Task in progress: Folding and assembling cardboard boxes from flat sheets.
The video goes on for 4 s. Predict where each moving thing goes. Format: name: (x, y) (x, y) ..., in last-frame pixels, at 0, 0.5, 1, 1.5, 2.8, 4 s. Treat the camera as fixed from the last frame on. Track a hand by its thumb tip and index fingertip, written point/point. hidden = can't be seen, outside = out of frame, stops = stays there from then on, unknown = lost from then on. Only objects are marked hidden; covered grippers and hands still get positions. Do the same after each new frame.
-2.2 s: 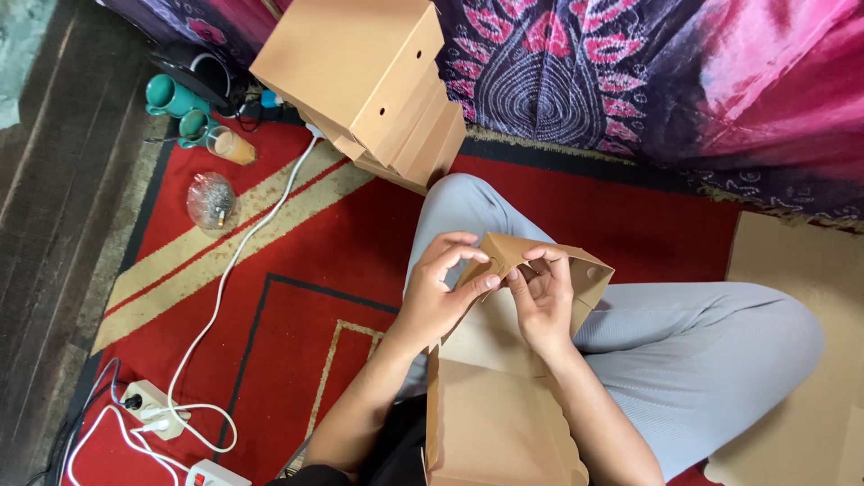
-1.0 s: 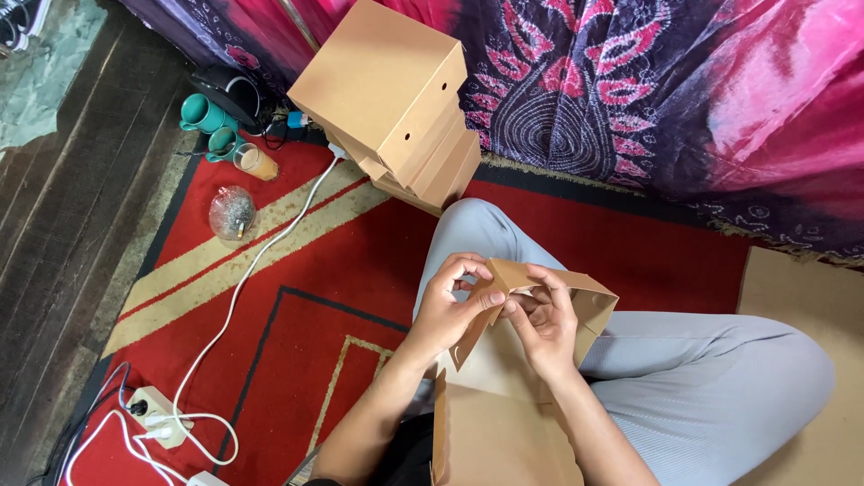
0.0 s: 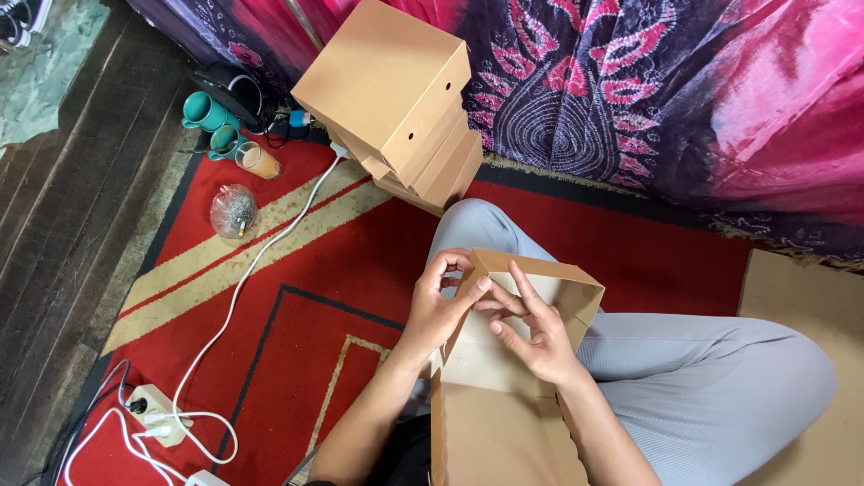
brown cardboard box with scalloped lid: (502, 386) (500, 381) (498, 380) (498, 376) (490, 374) (496, 340)
left hand: (494, 282)/(477, 270) (466, 270)/(460, 268) (481, 252)/(460, 247) (440, 252)/(435, 255) (413, 255)/(408, 263) (389, 289)/(389, 296)
right hand: (493, 324)/(512, 261) (487, 320)/(495, 261) (488, 317)/(482, 274) (560, 276)/(557, 255) (520, 283)/(524, 262) (569, 283)/(559, 254)

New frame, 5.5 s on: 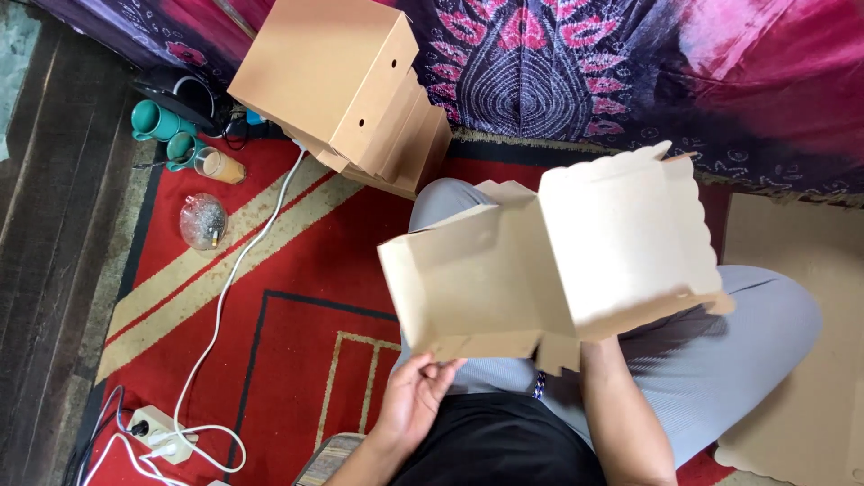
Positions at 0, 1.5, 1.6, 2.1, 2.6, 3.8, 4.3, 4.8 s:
brown cardboard box with scalloped lid: (547, 266) (539, 287) (541, 288) (515, 286) (494, 277) (486, 281) (474, 269) (476, 268)
left hand: (427, 356)/(427, 367) (444, 270)/(447, 251) (457, 269)/(467, 254) (459, 283)/(467, 274) (424, 259)/(428, 262) (429, 252)/(425, 248) (425, 242)/(425, 260) (425, 246)/(426, 260)
right hand: (633, 261)/(596, 205) (624, 260)/(601, 219) (625, 262)/(600, 220) (621, 237)/(575, 218) (607, 231)/(555, 240) (543, 252)/(536, 252) (527, 244)/(520, 250) (533, 241)/(523, 256)

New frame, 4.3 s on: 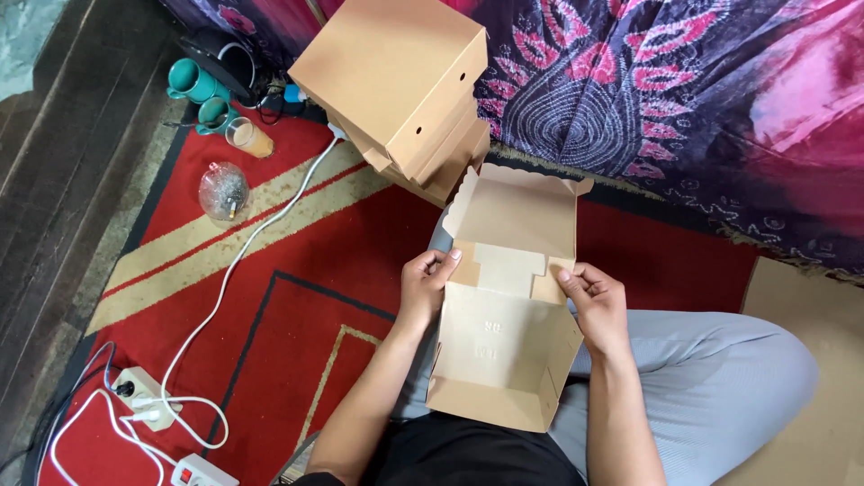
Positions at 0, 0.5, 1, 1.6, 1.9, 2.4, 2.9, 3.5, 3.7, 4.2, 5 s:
brown cardboard box with scalloped lid: (506, 288) (506, 286) (510, 286) (511, 273) (515, 267) (506, 266) (492, 278) (481, 290) stops
left hand: (461, 253)/(457, 270) (460, 256)/(458, 270) (466, 252)/(459, 241) (462, 244)/(453, 229) (540, 261)/(530, 242) (551, 256)/(550, 256) (526, 285)/(527, 279) (529, 299)/(529, 295) stops
right hand: (563, 272)/(554, 277) (566, 270)/(553, 282) (571, 265)/(560, 259) (559, 278)/(560, 250) (553, 292)/(559, 246) (544, 314)/(556, 252) (562, 309)/(558, 266) (537, 298)/(543, 267) (536, 297)/(541, 266) (535, 299)/(542, 265) (543, 295)/(547, 265)

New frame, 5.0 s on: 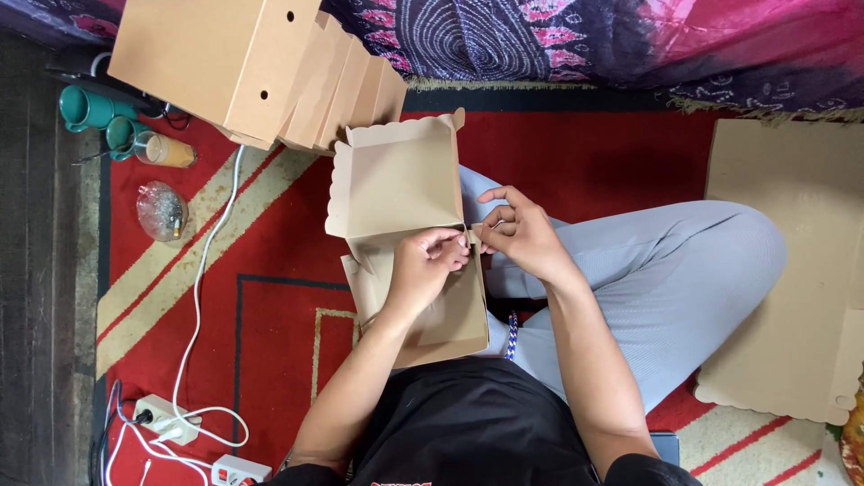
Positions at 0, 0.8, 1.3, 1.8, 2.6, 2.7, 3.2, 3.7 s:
brown cardboard box with scalloped lid: (408, 246) (412, 244) (415, 241) (422, 246) (427, 247) (427, 249) (431, 255) (434, 251)
left hand: (464, 241)/(466, 236) (470, 243)/(476, 247) (467, 251)/(465, 240) (356, 243)/(347, 238) (370, 256)/(371, 263) (370, 256)/(370, 269) (387, 265)/(380, 284) (387, 250)/(391, 261)
right hand: (481, 234)/(480, 199) (480, 222)/(479, 196) (478, 241)/(479, 199) (489, 233)/(488, 197) (488, 230)/(487, 197) (488, 230)/(486, 195) (459, 244)/(464, 225) (383, 335)/(387, 300)

